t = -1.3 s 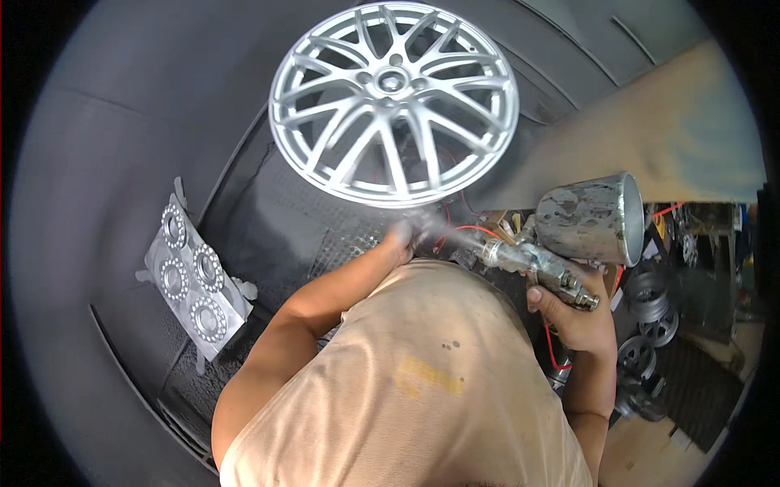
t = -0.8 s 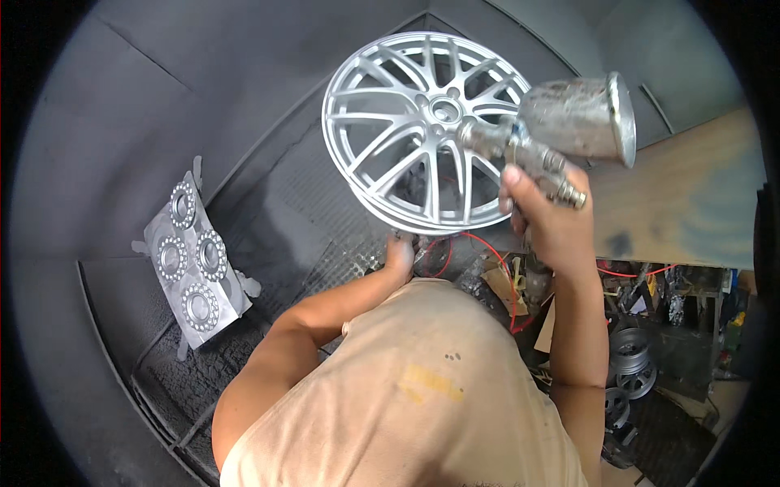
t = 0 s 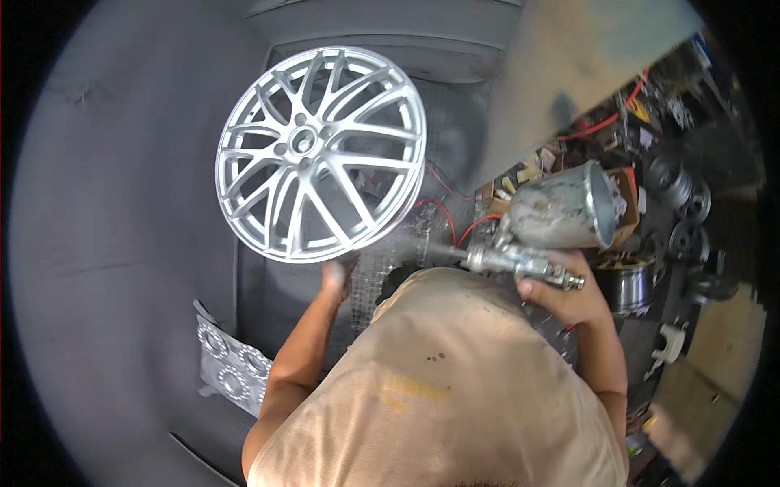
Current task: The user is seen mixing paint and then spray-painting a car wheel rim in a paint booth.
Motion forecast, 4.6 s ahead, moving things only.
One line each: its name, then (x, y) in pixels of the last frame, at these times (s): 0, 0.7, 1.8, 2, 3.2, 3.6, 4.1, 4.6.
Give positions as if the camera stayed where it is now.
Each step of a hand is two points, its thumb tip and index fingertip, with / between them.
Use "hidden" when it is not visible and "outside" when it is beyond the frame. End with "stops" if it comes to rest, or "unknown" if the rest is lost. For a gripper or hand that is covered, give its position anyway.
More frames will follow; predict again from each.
silver multi-spoke wheel rim: (321, 153) (300, 179) (307, 163) (310, 164) (301, 173) (309, 168) (300, 176) (307, 171)
metal spray gun with paint cup: (540, 237) (525, 267) (588, 202) (596, 189) (511, 164) (553, 174) (552, 222) (543, 254)
left hand: (338, 251)/(348, 247) (298, 265)/(323, 254) (260, 226)/(273, 218) (256, 225)/(268, 216) (376, 264)/(384, 260) (291, 250)/(303, 243) (400, 253)/(402, 239) (358, 262)/(358, 252)
right hand: (521, 290)/(517, 261) (493, 301)/(492, 281) (551, 232)/(555, 214) (558, 215)/(565, 200) (478, 223)/(492, 205) (515, 218)/(524, 209) (528, 272)/(534, 259) (523, 310)/(523, 284)

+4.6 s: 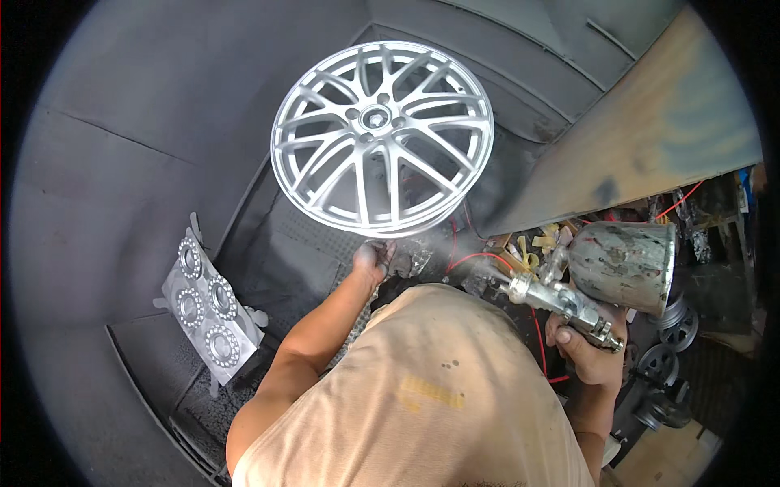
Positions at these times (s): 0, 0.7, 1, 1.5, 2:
metal spray gun with paint cup: (587, 290) (511, 238) (495, 143) (494, 146) (598, 168)
left hand: (377, 245)/(382, 236) (385, 249)/(388, 241) (379, 244)/(388, 236) (356, 259)/(357, 255) (349, 260)/(352, 257)
right hand: (556, 332)/(558, 312) (488, 287)/(491, 274) (459, 185)/(474, 188) (448, 191)/(463, 173) (564, 181)/(566, 179)

